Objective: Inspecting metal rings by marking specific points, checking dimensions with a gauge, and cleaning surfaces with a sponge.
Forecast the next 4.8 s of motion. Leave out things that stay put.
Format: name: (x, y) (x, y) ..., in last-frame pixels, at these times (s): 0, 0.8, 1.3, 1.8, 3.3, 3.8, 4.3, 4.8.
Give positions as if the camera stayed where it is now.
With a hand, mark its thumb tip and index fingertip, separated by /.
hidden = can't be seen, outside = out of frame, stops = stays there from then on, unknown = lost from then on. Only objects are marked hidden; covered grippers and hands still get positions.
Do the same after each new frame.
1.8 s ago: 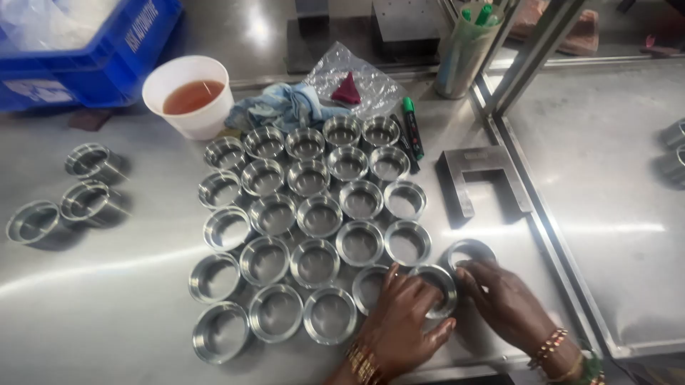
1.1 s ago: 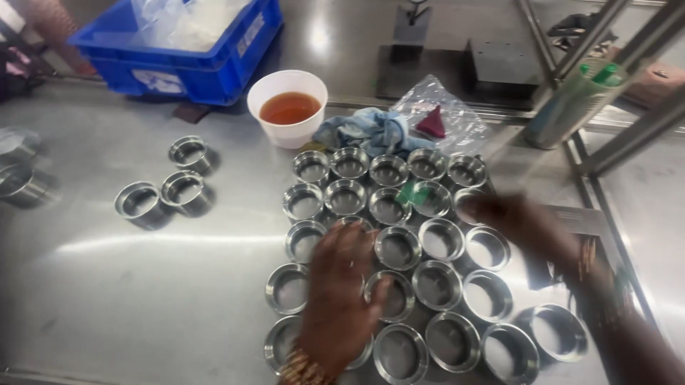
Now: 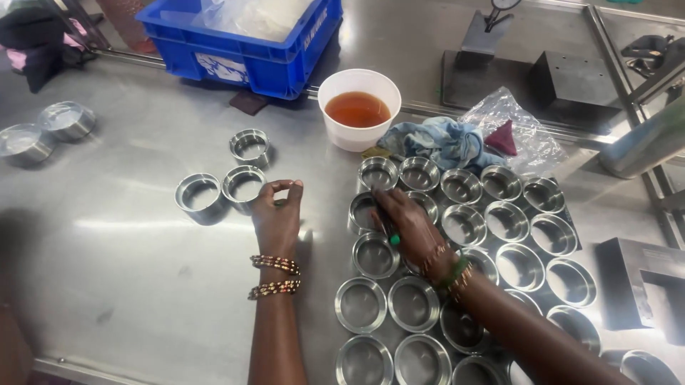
black marker with green end: (386, 226) (436, 251) (484, 228) (506, 260) (603, 292) (399, 276) (372, 331) (429, 312)
right hand: (375, 216)/(375, 196) (422, 235)/(422, 211) (464, 222)/(466, 201) (488, 244)/(486, 220) (571, 276)/(568, 249) (380, 273)/(377, 239) (363, 317)/(359, 284) (418, 308)/(417, 267)

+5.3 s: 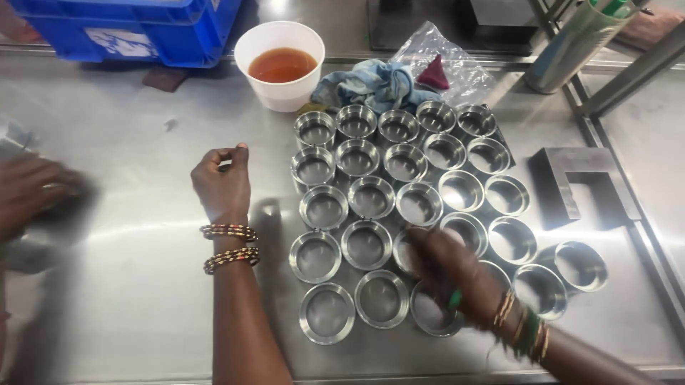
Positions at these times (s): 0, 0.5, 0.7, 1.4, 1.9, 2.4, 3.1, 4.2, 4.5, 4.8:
black marker with green end: (439, 278) (464, 302) (483, 248) (532, 274) (539, 354) (536, 382) outside (526, 373) (370, 365) (384, 372)
left hand: (245, 145)/(241, 154) (248, 146)/(242, 157) (248, 150)/(243, 160) (247, 150)/(240, 158) (247, 150)/(239, 160) (244, 154)/(240, 164) (225, 156)/(218, 161) (228, 155)/(222, 160) (219, 142)/(219, 152) (211, 135)/(214, 149)
right hand: (413, 264)/(407, 230) (439, 290)/(430, 258) (467, 241)/(459, 208) (505, 269)/(501, 236) (502, 337)/(498, 304) (497, 368)/(490, 330) (549, 373)/(549, 341) (487, 352)/(482, 314) (361, 357)/(338, 331) (371, 366)/(360, 347)

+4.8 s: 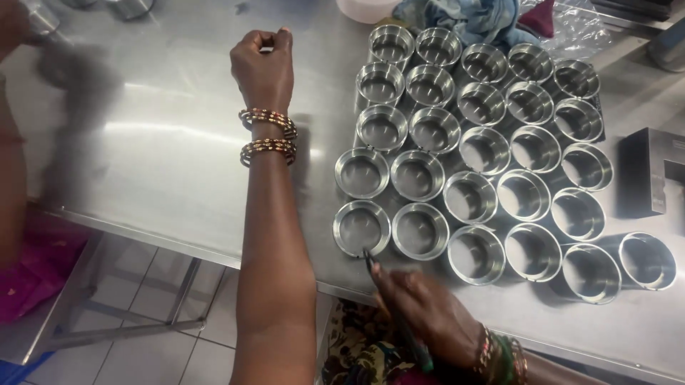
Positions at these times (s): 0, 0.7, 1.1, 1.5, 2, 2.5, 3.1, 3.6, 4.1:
black marker with green end: (398, 314) (468, 350) (583, 193) (497, 381) (632, 250) (519, 141) (483, 109) (475, 122) (636, 116)
green marker cap: hidden hidden (418, 117) (387, 99) (430, 130) hidden hidden (413, 165) (410, 181)
left hand: (283, 29)/(283, 47) (296, 41)/(294, 57) (417, 70)/(442, 87) (377, 58)/(406, 75) (422, 95)/(459, 106) (443, 122)/(480, 121) (431, 108)/(450, 122) (411, 117)/(441, 117) (367, 80)/(377, 90)
right hand: (386, 305)/(380, 285) (464, 318)/(458, 301) (515, 177)/(513, 156) outside/(475, 350) (559, 232)/(561, 201) (466, 139)/(462, 142) (446, 122)/(434, 140) (443, 129)/(435, 151) (630, 85)/(652, 69)

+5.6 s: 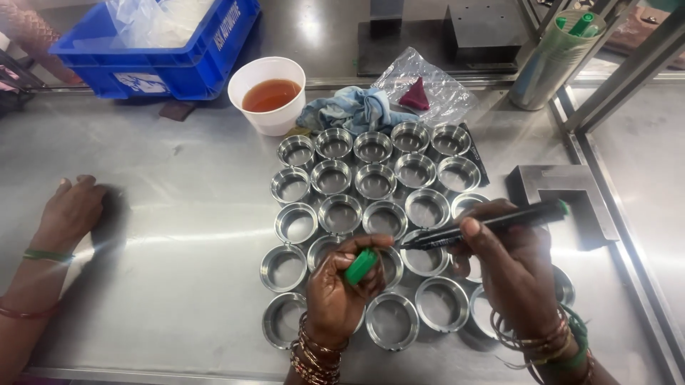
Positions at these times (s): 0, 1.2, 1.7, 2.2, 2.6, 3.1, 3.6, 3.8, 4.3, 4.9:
black marker with green end: (487, 226) hidden (508, 131) (478, 138) stops
green marker cap: (361, 266) hidden (504, 112) (466, 114) stops
black marker: hidden (482, 154) (482, 154) (480, 167) (406, 197) (365, 124) (304, 148) (331, 123) (351, 143) (310, 254)
black marker cap: hidden hidden hidden hidden (372, 224) (270, 212) (268, 205) (266, 203) (256, 203) (224, 198)
left hand: (347, 256)/(382, 239) (419, 337)/(407, 335) (308, 201)/(299, 186) (407, 237)/(383, 197) (386, 233)/(380, 208) (303, 217)/(289, 220) (294, 196)/(283, 210) (293, 195)/(279, 210) (277, 191)/(268, 204) (240, 181)/(237, 201)

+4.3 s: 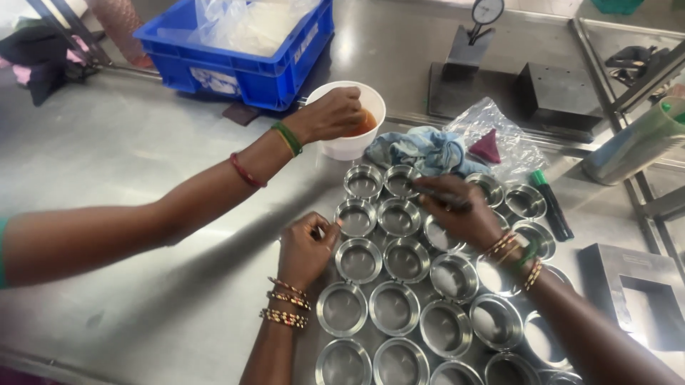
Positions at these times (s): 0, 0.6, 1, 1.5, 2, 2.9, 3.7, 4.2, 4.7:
black marker: (444, 197) (394, 312) outside outside (415, 278) (487, 214) (535, 203) (506, 208) (475, 251)
black marker cap: (318, 233) (287, 222) (286, 220) (293, 224) (292, 226) (295, 230) (297, 233) (283, 276) hidden
left hand: (342, 226)/(329, 237) (308, 208)/(299, 227) (306, 208)/(297, 228) (311, 211)/(301, 228) (312, 213)/(302, 229) (316, 217)/(307, 230) (319, 221)/(309, 234) (308, 258)/(300, 271) (393, 276)/(376, 240)
right hand: (420, 203)/(415, 181) (381, 313)/(368, 279) outside/(351, 356) outside/(404, 371) (409, 279)/(398, 246) (466, 209)/(464, 186) (507, 207)/(505, 187) (487, 205)/(484, 188) (453, 242)/(447, 219)

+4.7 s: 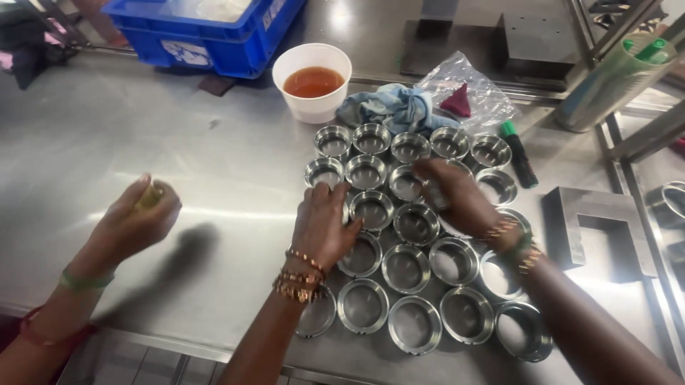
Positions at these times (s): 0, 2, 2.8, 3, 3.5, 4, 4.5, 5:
black marker: (432, 190) (553, 256) outside (546, 337) (518, 328) (546, 338) (634, 329) (639, 302)
left hand: (361, 224)/(344, 190) (298, 283)/(272, 271) (336, 224)/(321, 228) (331, 228)/(317, 233) (331, 227)/(319, 234) (325, 227)/(316, 234) (315, 226)/(306, 235) (319, 222)/(310, 230)
right hand: (418, 188)/(413, 166) (554, 275)/(548, 261) (442, 379)/(433, 341) (511, 329)/(507, 307) (498, 322)/(493, 283) (530, 344)/(527, 307) (607, 326)/(609, 291) (606, 299)/(610, 267)

